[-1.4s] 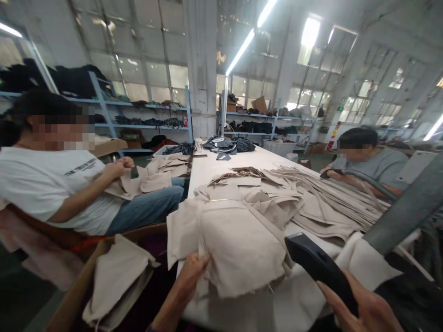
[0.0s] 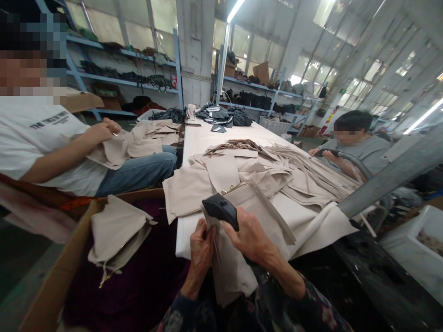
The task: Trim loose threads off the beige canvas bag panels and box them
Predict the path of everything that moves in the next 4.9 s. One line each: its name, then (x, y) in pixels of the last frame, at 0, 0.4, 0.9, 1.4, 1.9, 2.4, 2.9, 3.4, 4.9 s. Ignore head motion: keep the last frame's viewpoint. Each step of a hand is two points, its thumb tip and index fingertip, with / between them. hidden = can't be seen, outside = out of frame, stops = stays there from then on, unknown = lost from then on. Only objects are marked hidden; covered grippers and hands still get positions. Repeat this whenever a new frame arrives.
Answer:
black handheld thread trimmer: (221, 210) (228, 222) (254, 218) (263, 191) (263, 184) (263, 194) (239, 226) (279, 206) (242, 215)
beige canvas bag panel with zipper: (239, 247) (236, 251) (236, 249) (241, 237) (241, 237) (244, 238) (246, 249) (248, 222) (231, 185)
left hand: (216, 226)/(217, 222) (216, 225)/(216, 221) (215, 229)/(213, 225) (220, 233)/(217, 225) (220, 224)/(217, 219) (224, 229)/(221, 221) (222, 224)/(221, 218) (227, 195)/(228, 193) (213, 241)/(224, 234)
right hand: (227, 224)/(233, 222) (235, 238)/(240, 236) (256, 228)/(261, 228) (264, 200)/(269, 202) (264, 192)/(269, 196) (263, 203)/(268, 205) (244, 239)/(248, 237) (281, 218)/(286, 221) (245, 226)/(251, 226)

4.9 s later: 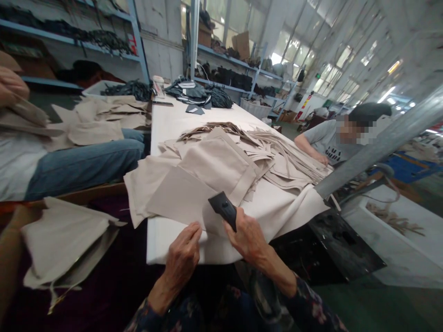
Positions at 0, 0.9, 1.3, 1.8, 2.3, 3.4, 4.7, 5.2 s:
black handheld thread trimmer: (224, 208) (268, 207) (264, 224) (236, 228) (238, 217) (274, 163) (285, 213) (260, 187)
left hand: (193, 240)/(205, 229) (213, 208)/(221, 194) (212, 218)/(220, 212) (213, 214)/(219, 212) (214, 215)/(220, 213) (214, 215)/(220, 212) (244, 209)/(241, 200) (241, 211)/(239, 201)
right hand: (229, 220)/(235, 219) (271, 221)/(274, 222) (270, 238)/(273, 236) (244, 244)/(247, 235) (245, 228)/(251, 224) (275, 172)/(280, 175) (288, 221)/(291, 223) (260, 193)/(266, 191)

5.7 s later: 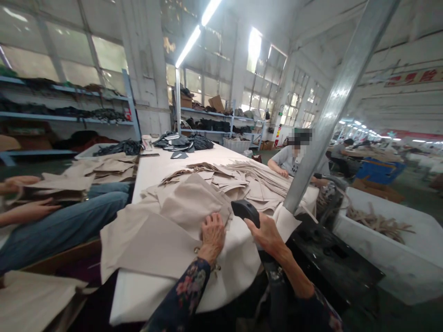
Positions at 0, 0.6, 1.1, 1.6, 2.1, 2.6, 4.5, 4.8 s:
black handheld thread trimmer: (246, 211) (264, 248) (266, 242) (204, 235) (166, 229) outside (206, 263) (216, 257)
beige canvas bag panel with zipper: (187, 214) (187, 218) (190, 212) (158, 234) (124, 278) hidden outside outside
left hand: (223, 229)/(219, 217) (220, 227)/(217, 219) (211, 219)/(213, 206) (151, 243)/(154, 230) (109, 271)/(124, 266) unknown
right hand: (247, 220)/(250, 220) (269, 260)/(271, 260) (269, 252)/(269, 254) (208, 250)/(210, 248) (169, 250)/(180, 244) outside (212, 278)/(216, 272) (223, 269)/(225, 269)

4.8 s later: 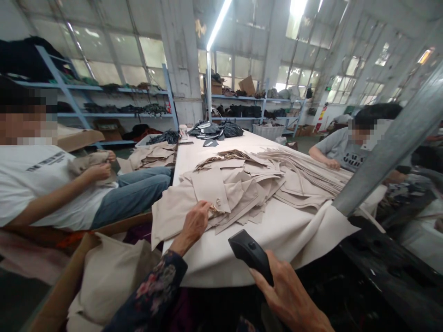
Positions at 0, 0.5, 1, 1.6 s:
black handheld thread trimmer: (250, 253) (235, 218) (230, 192) (231, 197)
left hand: (207, 210)/(213, 207) (209, 220)/(212, 223) (211, 223)/(213, 224) (218, 220)/(219, 209)
right hand: (257, 268)/(259, 268) (239, 228)/(244, 227) (230, 200)/(235, 201) (234, 207)/(238, 206)

